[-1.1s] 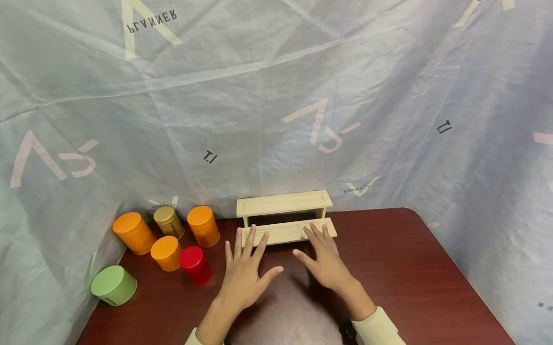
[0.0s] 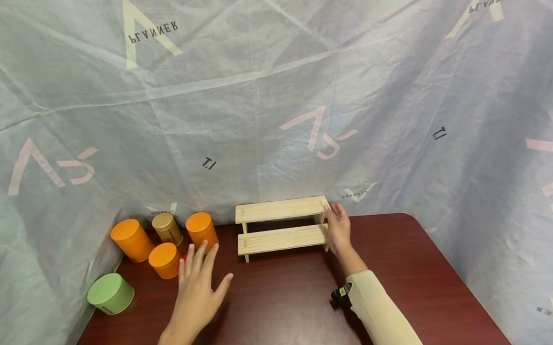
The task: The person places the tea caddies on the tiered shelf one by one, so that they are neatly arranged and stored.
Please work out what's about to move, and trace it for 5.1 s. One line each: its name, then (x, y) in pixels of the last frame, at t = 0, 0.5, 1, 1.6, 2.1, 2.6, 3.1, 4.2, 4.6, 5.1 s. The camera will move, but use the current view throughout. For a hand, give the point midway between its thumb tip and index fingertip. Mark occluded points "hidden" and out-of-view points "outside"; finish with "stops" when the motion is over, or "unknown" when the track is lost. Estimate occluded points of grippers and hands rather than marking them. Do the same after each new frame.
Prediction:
red cylindrical tea caddy: (196, 271) (196, 271) (196, 271) (193, 271) (204, 268) (222, 255) (231, 248) (255, 227) (265, 220) (273, 215)
left hand: (228, 260) (206, 265) (194, 268) (193, 267) (204, 256) (223, 242) (233, 239) (259, 221) (269, 213) (277, 209)

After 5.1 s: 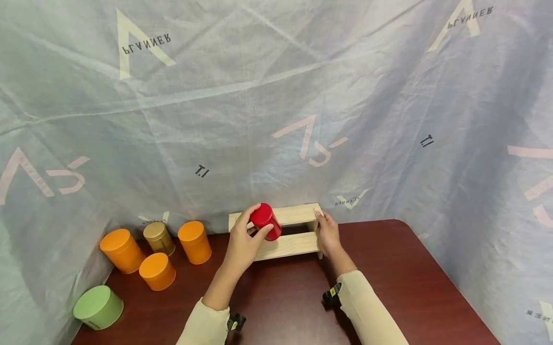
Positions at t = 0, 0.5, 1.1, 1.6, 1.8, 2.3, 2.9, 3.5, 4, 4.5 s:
red cylindrical tea caddy: (266, 221) (274, 217) (283, 213) (290, 211) (294, 209) (297, 206) (300, 203) (304, 199) stops
left hand: (270, 215) (279, 210) (288, 207) (295, 203) (300, 202) (302, 201) (305, 199) (308, 196) stops

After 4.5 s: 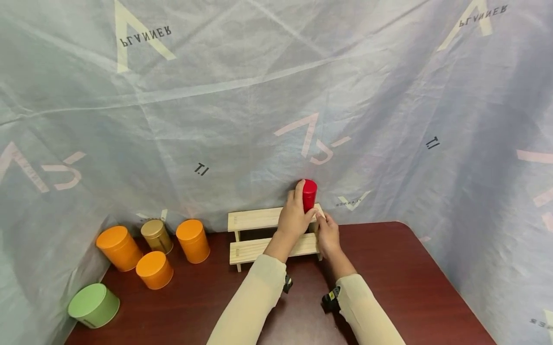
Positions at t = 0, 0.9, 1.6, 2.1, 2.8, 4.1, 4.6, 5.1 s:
left hand: (312, 194) (309, 192) (303, 201) (298, 208) (284, 210) (236, 220) (214, 220) (193, 224)

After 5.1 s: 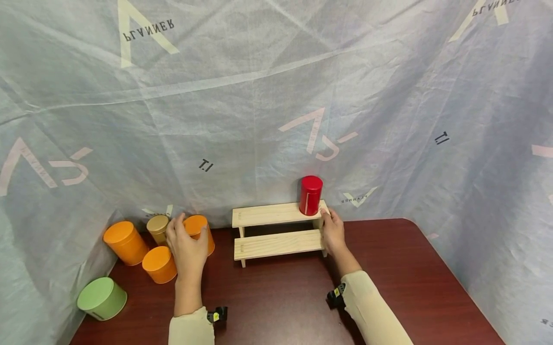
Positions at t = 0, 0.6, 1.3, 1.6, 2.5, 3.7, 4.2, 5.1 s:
tall orange tea caddy: (200, 234) (199, 235) (201, 234) (202, 231) (215, 218) (240, 206) (248, 205) (262, 206)
left hand: (198, 220) (194, 224) (198, 226) (199, 221) (210, 209) (242, 196) (252, 195) (267, 198)

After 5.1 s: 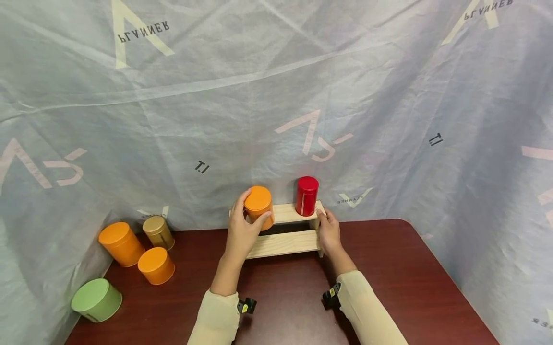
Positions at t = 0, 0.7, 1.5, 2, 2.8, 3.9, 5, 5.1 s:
tall orange tea caddy: (260, 208) (267, 204) (272, 199) stops
left hand: (264, 201) (273, 195) (277, 192) (278, 192) (281, 191) (281, 191) stops

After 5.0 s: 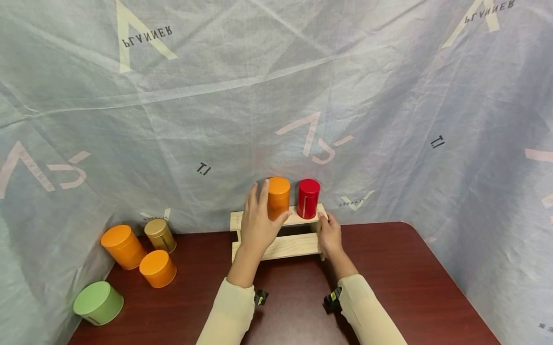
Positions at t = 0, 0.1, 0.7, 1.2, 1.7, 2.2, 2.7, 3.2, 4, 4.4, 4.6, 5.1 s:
left hand: (282, 196) (281, 198) (260, 211) (243, 220) (220, 225) (197, 230) (174, 235) (159, 234) (155, 231) (163, 231) (166, 235) (169, 233)

